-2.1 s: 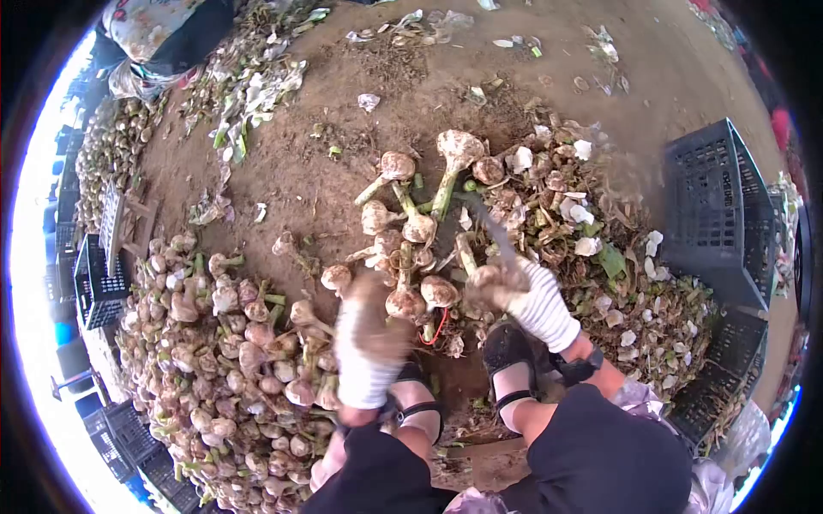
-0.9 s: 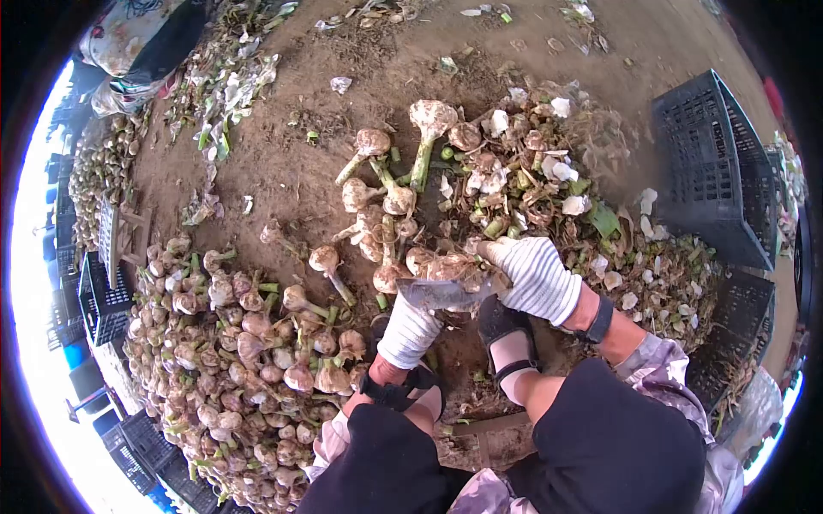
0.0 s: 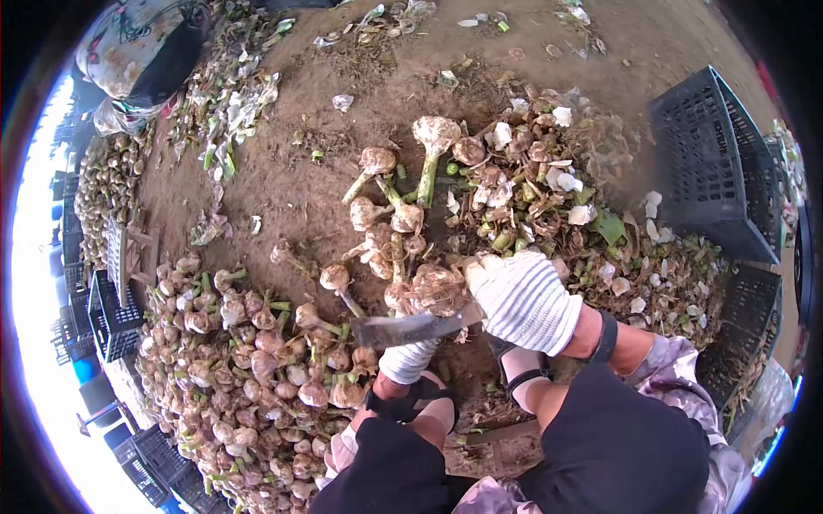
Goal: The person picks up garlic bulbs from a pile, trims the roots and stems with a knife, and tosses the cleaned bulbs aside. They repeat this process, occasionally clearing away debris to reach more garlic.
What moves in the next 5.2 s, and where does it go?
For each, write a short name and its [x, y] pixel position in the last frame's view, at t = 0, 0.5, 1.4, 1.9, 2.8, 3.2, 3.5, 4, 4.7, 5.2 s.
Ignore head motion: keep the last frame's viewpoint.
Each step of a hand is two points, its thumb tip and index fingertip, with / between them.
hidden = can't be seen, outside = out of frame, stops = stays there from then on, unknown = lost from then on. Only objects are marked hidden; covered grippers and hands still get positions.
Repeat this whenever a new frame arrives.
curved knife: [414, 329] [437, 297] [469, 252] [374, 236] [426, 209] [462, 192] [449, 201] [406, 314] [476, 242] [423, 321]
garlic bulb: [437, 290] [455, 292] [379, 287] [227, 300] hidden hidden hidden hidden hidden hidden
garlic bulb: hidden hidden hidden hidden hidden [462, 264] [434, 275] [431, 283] [457, 284] [446, 290]
left hand: [443, 306]/[444, 282] [456, 300]/[458, 270] [389, 271]/[381, 263] [348, 293]/[340, 274] [377, 276]/[351, 246] [453, 289]/[450, 243] [445, 290]/[437, 264] [427, 293]/[425, 273] [446, 293]/[446, 269] [449, 299]/[447, 275]
right hand: [486, 310]/[478, 275] [521, 273]/[522, 254] [504, 272]/[506, 257] [410, 250]/[420, 228] [781, 315]/[786, 302] [478, 263]/[469, 252] [444, 274]/[438, 258] [465, 294]/[459, 275] [490, 281]/[484, 255] [483, 306]/[474, 280]

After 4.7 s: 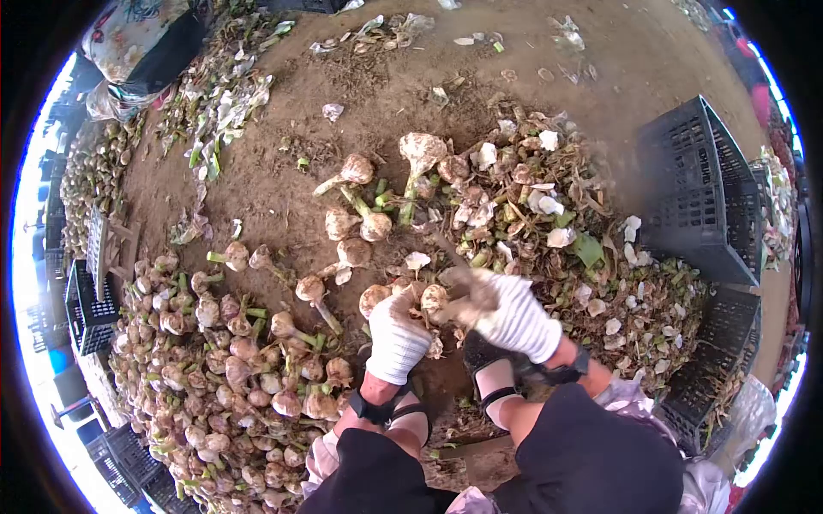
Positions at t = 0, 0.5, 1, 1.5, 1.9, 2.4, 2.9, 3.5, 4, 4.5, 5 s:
curved knife: [457, 261] [399, 336] [396, 333] [454, 249] [492, 218] [478, 214] [419, 279] [452, 281] [396, 329] [402, 345] [461, 312]
garlic bulb: [435, 301] [424, 306] [424, 305] [444, 300] [450, 288] [415, 292] [418, 308] hidden hidden hidden hidden
garlic bulb: [403, 291] [403, 291] [403, 291] [403, 291] [403, 291] [403, 291] [403, 291] [403, 291] [393, 300] [423, 311] [433, 309]
left hand: [423, 310]/[424, 285] [426, 315]/[425, 292] [423, 314]/[426, 293] [433, 310]/[442, 281] [363, 292]/[361, 257] [421, 285]/[415, 258] [422, 305]/[420, 277] [314, 325]/[287, 292] [383, 310]/[379, 285] [426, 315]/[421, 288] [433, 307]/[410, 277]
right hand: [468, 300]/[464, 273] [460, 324]/[452, 298] [463, 307]/[452, 289] [455, 303]/[452, 281] [468, 268]/[451, 266] [454, 276]/[440, 271] [461, 298]/[453, 274] [478, 295]/[477, 275] [451, 330]/[451, 305] [464, 346]/[465, 316] [446, 333]/[453, 300]

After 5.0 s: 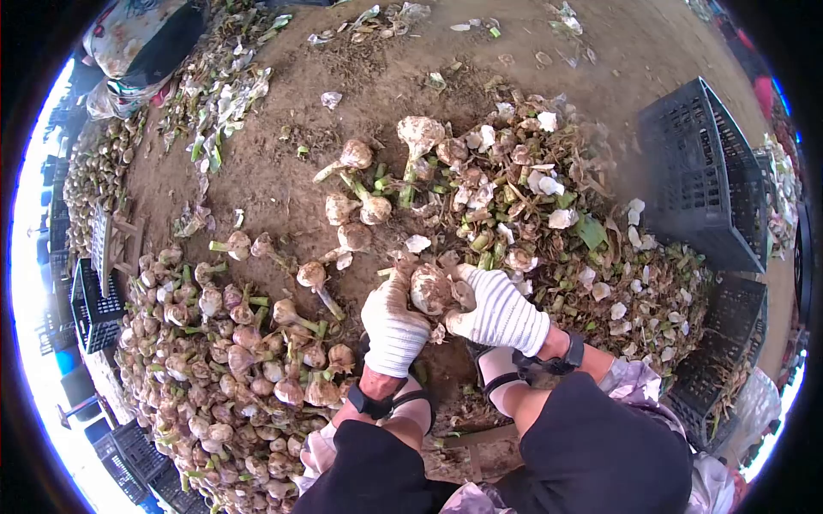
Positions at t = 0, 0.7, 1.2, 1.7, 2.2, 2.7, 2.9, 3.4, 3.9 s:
curved knife: [460, 293] [399, 321] [413, 311] [525, 221] [440, 241] [432, 246] [368, 286] [410, 299] [428, 308]
garlic bulb: [432, 289] [414, 290] [426, 290] [435, 290] [419, 299] hidden hidden hidden hidden
garlic bulb: [367, 288] [367, 288] [367, 288] [367, 288] [367, 288] [367, 288] [395, 268] [405, 277] [431, 291]
left hand: [433, 289]/[410, 259] [411, 305]/[413, 292] [425, 305]/[432, 296] [442, 294]/[434, 263] [429, 278]/[427, 270] [246, 310]/[218, 305] [313, 308]/[303, 292] [397, 284]/[401, 270] [435, 296]/[437, 283]
right hand: [445, 314]/[453, 281] [457, 322]/[461, 297] [474, 304]/[473, 281] [523, 246]/[522, 233] [445, 280]/[449, 272] [456, 267]/[454, 243] [408, 289]/[407, 258] [460, 305]/[457, 275] [480, 299]/[467, 267]

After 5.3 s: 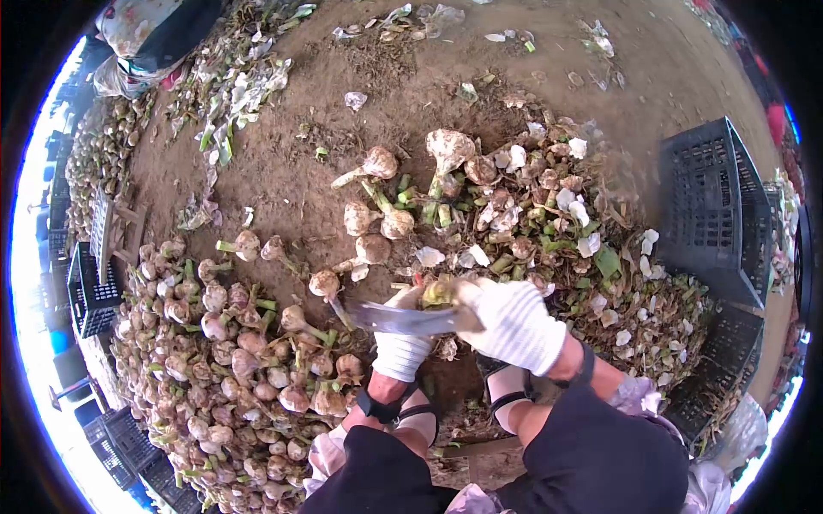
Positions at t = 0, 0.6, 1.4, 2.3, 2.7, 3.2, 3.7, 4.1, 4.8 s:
curved knife: [405, 320] [395, 318] [407, 320] [480, 296] [418, 349] [435, 350] [474, 267] [455, 303] [361, 252]
garlic bulb: [431, 306] [420, 302] [432, 309] [277, 289] stops
garlic bulb: [324, 283] [324, 283] [324, 283] [330, 290] [437, 318] [452, 330] [473, 333] [425, 320] hidden
left hand: [433, 311]/[430, 296] [436, 312]/[429, 294] [449, 321]/[436, 304] [331, 291]/[327, 275] [425, 309]/[428, 290] [455, 341]/[451, 308] [453, 333]/[472, 306] [446, 317]/[437, 309] [296, 307]/[282, 293]
right hand: [465, 320]/[470, 296] [463, 315]/[456, 288] [460, 324]/[458, 301] [507, 328]/[508, 306] [477, 347]/[479, 323] [496, 342]/[496, 319] [477, 334]/[475, 317] [475, 330]/[478, 302] [415, 245]/[394, 213]

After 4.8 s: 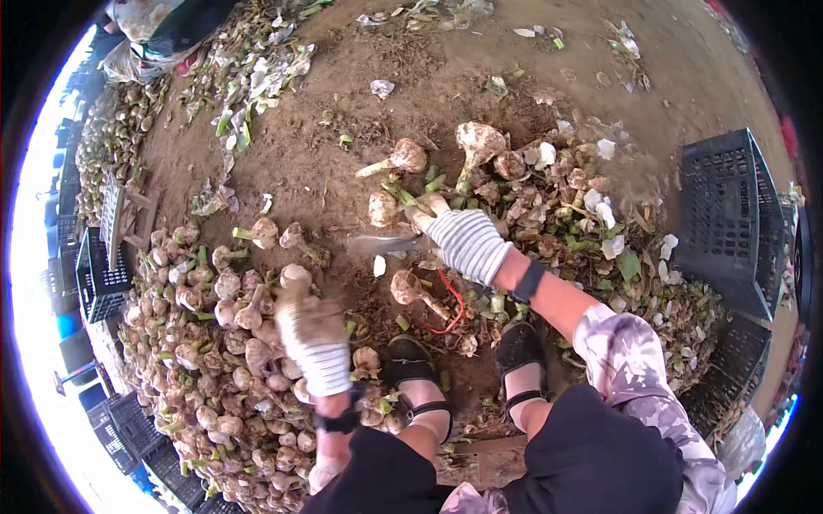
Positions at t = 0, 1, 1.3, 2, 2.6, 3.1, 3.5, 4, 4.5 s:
curved knife: [386, 244] [458, 346] [551, 269] [488, 304] [544, 282] [465, 263] [442, 268] [487, 282] [454, 328]
garlic bulb: [430, 208] [479, 316] [488, 358] [448, 307] [407, 307] [360, 301] hidden hidden hidden
garlic bulb: [406, 287] [406, 287] [406, 287] [406, 287] [406, 287] [406, 287] [406, 287] [458, 289] [482, 303]
left hand: [318, 299]/[304, 284] [493, 325]/[475, 286] [472, 329]/[486, 307] [448, 297]/[450, 279] [427, 299]/[418, 274] [388, 296]/[376, 280] [384, 312]/[365, 299] [462, 293]/[446, 261] [487, 310]/[478, 284]
right hand: [442, 239]/[422, 205] [516, 348]/[519, 322] [573, 291]/[575, 278] [486, 333]/[483, 294] [535, 296]/[536, 281] [461, 286]/[462, 260] [424, 284]/[433, 263] [480, 311]/[483, 283] [511, 337]/[516, 311]

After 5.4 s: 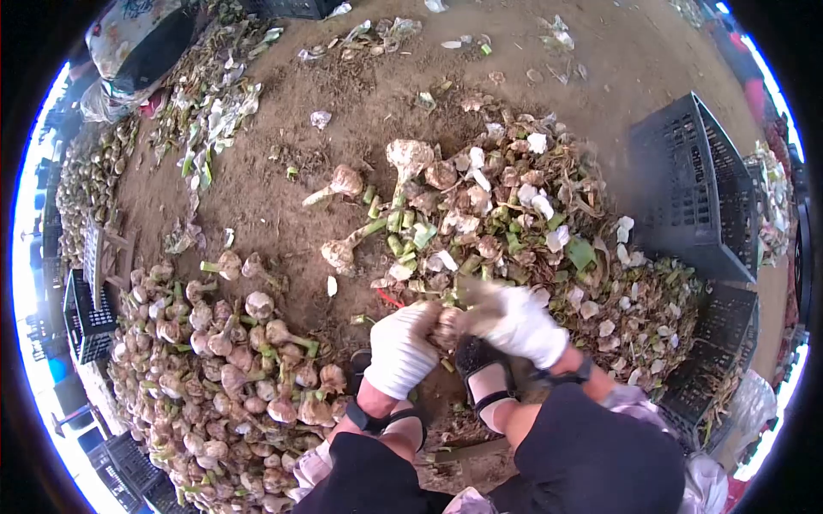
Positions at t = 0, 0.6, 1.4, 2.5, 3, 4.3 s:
curved knife: [463, 290] [411, 308] [420, 300] [411, 330] [416, 359] [468, 241]
garlic bulb: [447, 325] [395, 325] [369, 334] hidden hidden hidden
large garlic bulb: [409, 157] [409, 157] [409, 157] [413, 302] [425, 321] [428, 305]
left hand: [434, 330]/[435, 306] [405, 315]/[402, 303] [377, 325]/[377, 311] [410, 319]/[402, 291] [433, 337]/[427, 306] [377, 309]/[354, 279]
right hand: [473, 313]/[473, 286] [441, 309]/[444, 289] [454, 310]/[448, 299] [460, 328]/[459, 301] [473, 340]/[473, 321] [451, 296]/[443, 293]

